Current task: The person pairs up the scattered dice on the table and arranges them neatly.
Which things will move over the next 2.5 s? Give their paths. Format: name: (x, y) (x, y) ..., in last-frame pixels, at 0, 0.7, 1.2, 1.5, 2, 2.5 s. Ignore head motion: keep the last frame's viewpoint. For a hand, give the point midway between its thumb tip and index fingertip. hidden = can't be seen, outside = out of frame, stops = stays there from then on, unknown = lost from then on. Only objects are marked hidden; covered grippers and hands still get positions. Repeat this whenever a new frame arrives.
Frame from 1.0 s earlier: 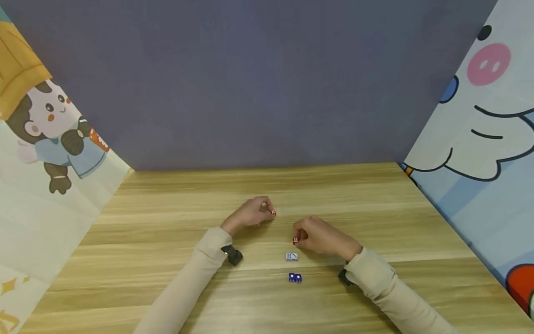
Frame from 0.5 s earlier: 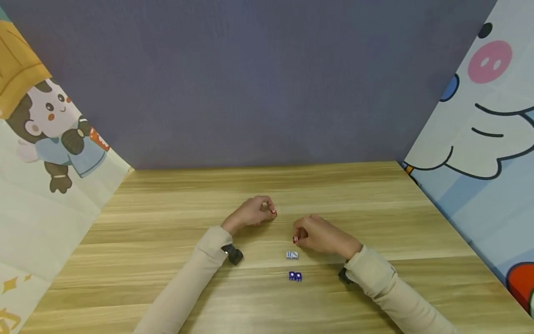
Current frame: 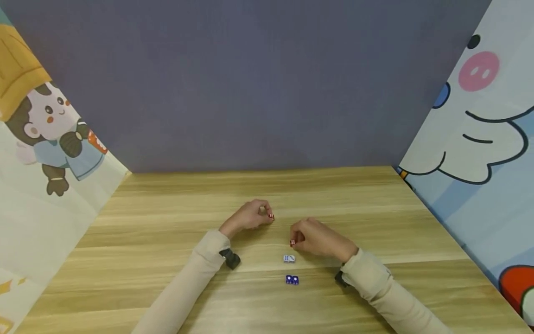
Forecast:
red die: (271, 216) (280, 236) (282, 244) stops
left hand: (274, 221) (282, 240) (284, 249) stops

